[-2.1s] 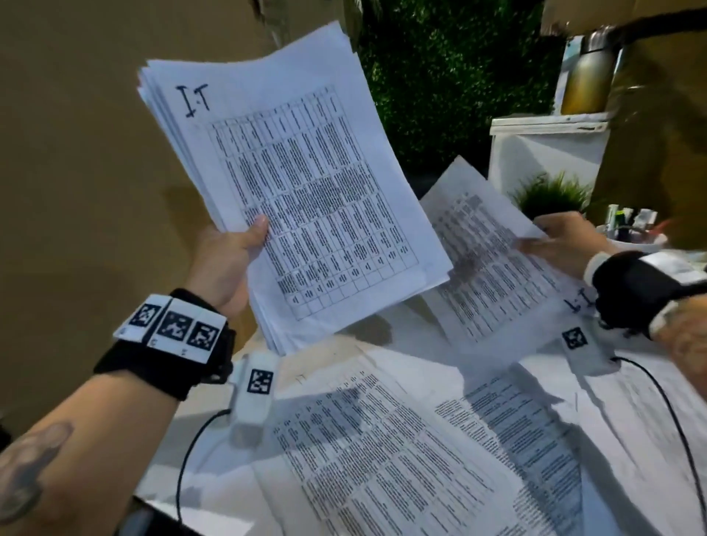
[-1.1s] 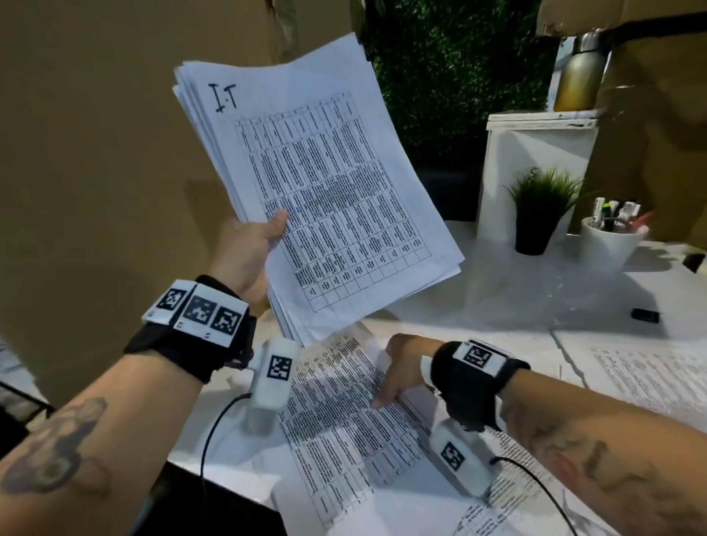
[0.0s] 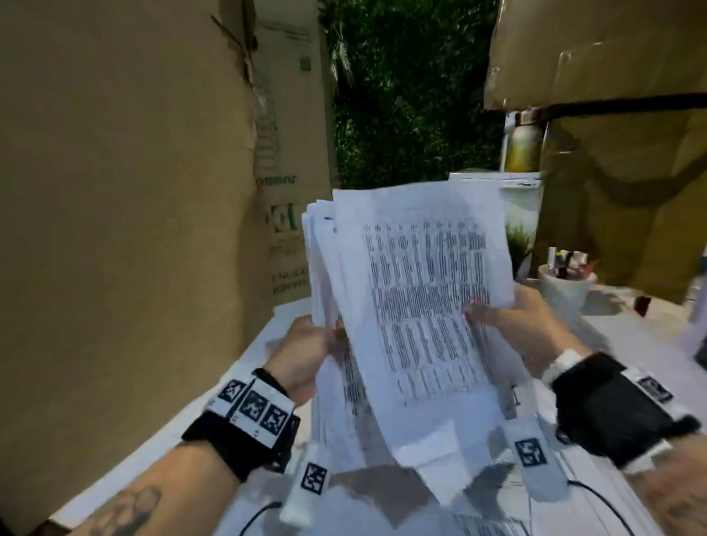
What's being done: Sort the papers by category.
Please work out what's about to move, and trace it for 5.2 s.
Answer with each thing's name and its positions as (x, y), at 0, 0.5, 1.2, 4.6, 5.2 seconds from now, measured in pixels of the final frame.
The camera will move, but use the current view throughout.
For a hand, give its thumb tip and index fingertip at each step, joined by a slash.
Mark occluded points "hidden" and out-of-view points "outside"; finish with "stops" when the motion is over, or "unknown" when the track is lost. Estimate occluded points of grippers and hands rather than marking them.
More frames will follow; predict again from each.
stack of printed papers: (337, 332) (386, 289) (410, 335) (282, 280) (399, 340)
printed sheet marked I.T: (425, 315) (436, 269) (410, 340) (291, 279) hidden
printed table sheet: (371, 254) (335, 223) hidden hidden hidden
printed sheet marked Hr: (437, 463) (437, 463) (437, 463) (471, 502) (447, 485)
printed sheet with cursive Hr mark: hidden hidden hidden (537, 435) (440, 337)
left hand: (356, 342)/(359, 333) (358, 307)/(352, 301) (362, 314)/(360, 297) (259, 283)/(246, 296) (372, 338)/(380, 335)
right hand: (464, 307)/(473, 303) (454, 297)/(460, 268) (477, 228)/(505, 187) (518, 370)/(517, 360) (482, 312)/(483, 292)

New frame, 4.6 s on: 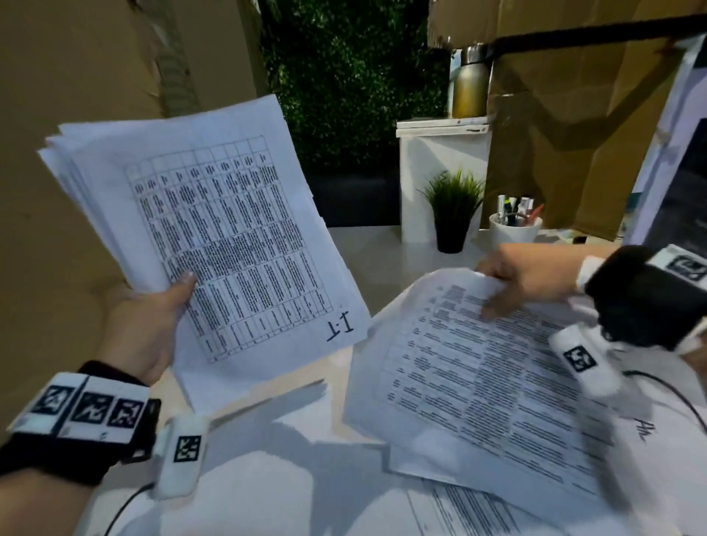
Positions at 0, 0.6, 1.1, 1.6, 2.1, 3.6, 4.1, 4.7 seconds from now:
stack of printed papers: (215, 254) (356, 307) (380, 302) (380, 294) (374, 305) (338, 303) (257, 266) (277, 288)
printed sheet marked Hr: (442, 470) (414, 458) hidden hidden hidden hidden hidden hidden
printed sheet with cursive Hr mark: (503, 387) (391, 301) (384, 305) (382, 297) (377, 308) (346, 303) (268, 270) (283, 288)
printed table sheet: hidden hidden hidden hidden hidden (576, 446) (574, 452) (514, 432)
left hand: (184, 261)/(174, 278) (326, 308)/(335, 304) (258, 261)/(306, 258) (321, 274)/(309, 255) (310, 269)/(311, 252) (293, 307)/(291, 299) (226, 272)/(216, 262) (228, 292)/(228, 273)
right hand: (479, 322)/(477, 312) (441, 267)/(440, 246) (438, 278)/(437, 236) (430, 245)/(429, 219) (419, 204)/(454, 114) (532, 401)/(495, 339) (535, 411)/(507, 348) (436, 377)/(425, 351)

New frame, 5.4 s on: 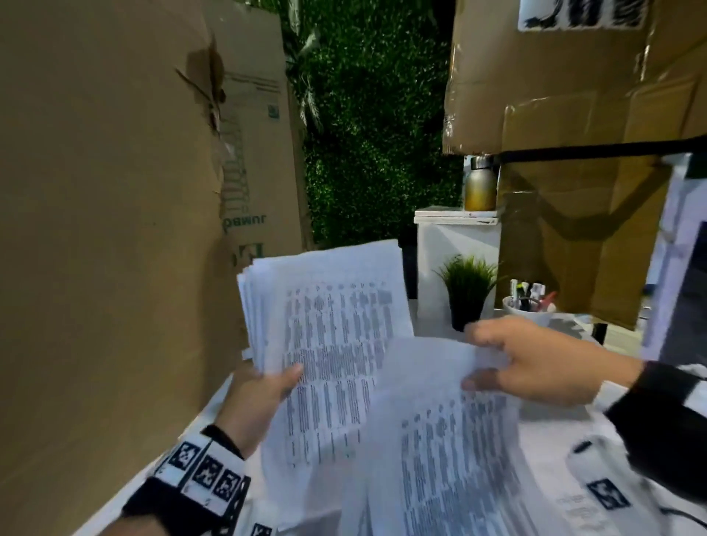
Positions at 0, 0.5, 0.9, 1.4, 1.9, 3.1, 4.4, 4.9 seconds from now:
stack of printed papers: (326, 365) (391, 401) (429, 394) (435, 391) (418, 399) (430, 385) (338, 403) (342, 391)
printed sheet marked H.R.: (453, 459) (461, 420) (449, 393) (461, 385) (433, 397) (447, 405) (349, 402) (355, 390)
printed sheet marked IT: (574, 503) (574, 503) (574, 503) (574, 503) (574, 503) (574, 503) outside (514, 409)
left hand: (310, 361)/(299, 355) (357, 389)/(372, 417) (386, 392)/(374, 381) (372, 397)/(359, 353) (368, 355)/(359, 363) (393, 381)/(382, 348) (292, 402)/(303, 394) (300, 392)/(308, 384)
right hand: (455, 386)/(445, 366) (431, 303)/(463, 298) (445, 303)/(466, 268) (501, 361)/(485, 331) (459, 364)/(464, 340) (467, 372)/(479, 359) (583, 480)/(564, 462) (525, 355)/(509, 347)

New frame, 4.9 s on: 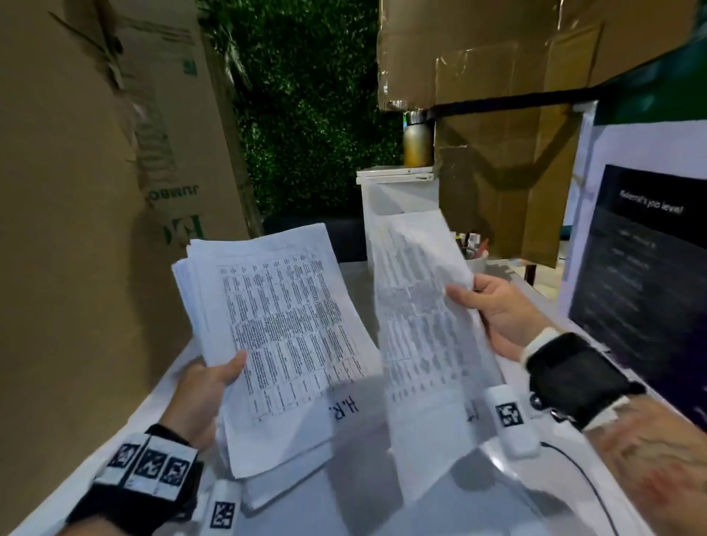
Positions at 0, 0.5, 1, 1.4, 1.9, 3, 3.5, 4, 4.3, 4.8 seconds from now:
stack of printed papers: (287, 348) (344, 319) (378, 324) (374, 328) (384, 350) (397, 335) (404, 333) (404, 326) (395, 338) (391, 354)
printed sheet marked IT: (431, 337) (362, 315) (386, 322) (374, 324) hidden hidden hidden hidden hidden hidden
left hand: (244, 355)/(253, 347) (268, 283)/(305, 313) (336, 301)/(320, 262) (336, 312)/(320, 281) (339, 317)/(342, 300) (317, 339)/(308, 317) (308, 324)/(306, 299) (326, 317)/(318, 303) (329, 316)/(322, 299) (324, 329)/(313, 314)
right hand: (443, 291)/(435, 288) (412, 289)/(442, 267) (427, 302)/(425, 279) (423, 274)/(423, 253) (334, 309)/(335, 193) (471, 308)/(465, 280) (485, 301)/(476, 281) (475, 301)/(465, 292) (452, 307)/(448, 294) (457, 334)/(453, 312)

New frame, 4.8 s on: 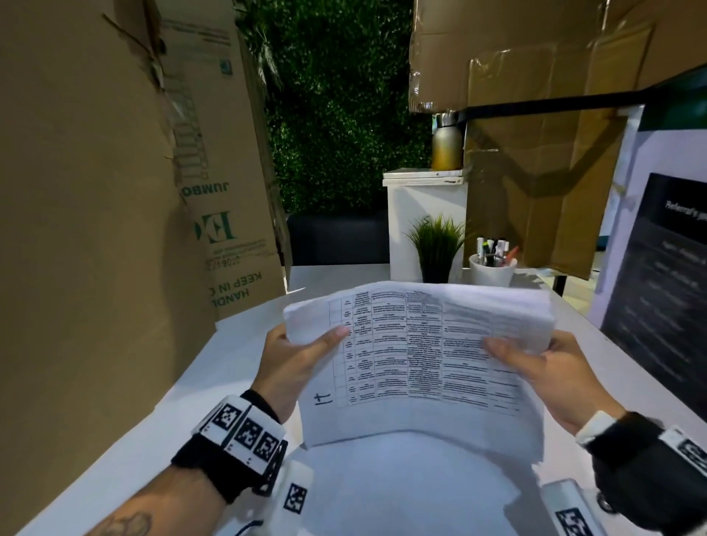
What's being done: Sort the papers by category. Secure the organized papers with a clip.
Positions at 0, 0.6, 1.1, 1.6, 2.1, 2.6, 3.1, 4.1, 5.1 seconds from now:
stack of printed papers: (420, 362) (435, 364) (405, 332) (426, 360) (425, 354) (397, 378) (404, 373) (428, 357) (412, 348)
black binder clip: hidden hidden (524, 333) (524, 333) (524, 333) (524, 333) (525, 331) (435, 277) (409, 265)
left hand: (352, 332)/(340, 316) (390, 352)/(364, 248) (356, 255)/(362, 267) (376, 324)/(369, 301) (378, 291)/(384, 286) (367, 336)/(371, 338) (374, 334)/(378, 338) (401, 310)/(399, 322) (378, 306)/(385, 301)
right hand: (492, 346)/(486, 322) (488, 335)/(477, 302) (534, 273)/(519, 215) (470, 326)/(464, 298) (458, 339)/(466, 322) (528, 331)/(525, 315) (533, 336)/(537, 335) (434, 277)/(444, 275) (415, 304)/(418, 303)

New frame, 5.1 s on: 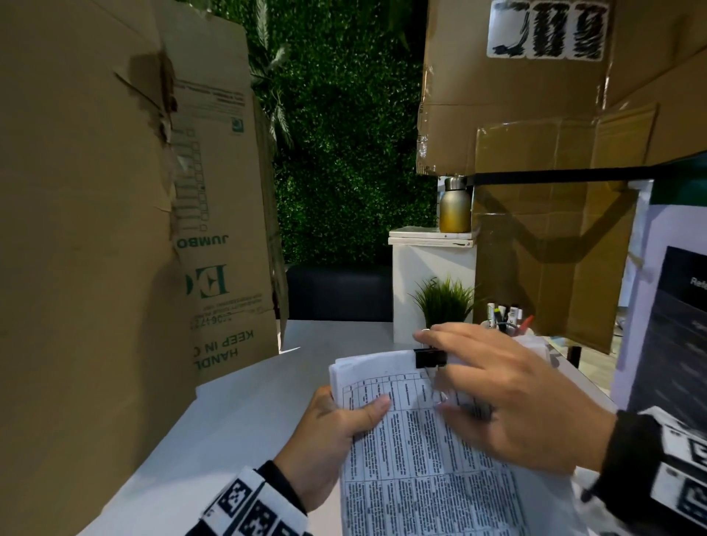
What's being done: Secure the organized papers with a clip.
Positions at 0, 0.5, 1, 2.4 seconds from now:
stack of printed papers: (431, 464) (439, 472) (409, 511) (353, 386)
black binder clip: (430, 358) (457, 373) (403, 406) (358, 349)
left hand: (390, 404)/(397, 394) (406, 410)/(415, 394) (361, 447)/(362, 441) (312, 438)/(327, 410)
right hand: (437, 409)/(439, 406) (436, 424)/(436, 353) (463, 420)/(472, 422) (396, 440)/(388, 425)

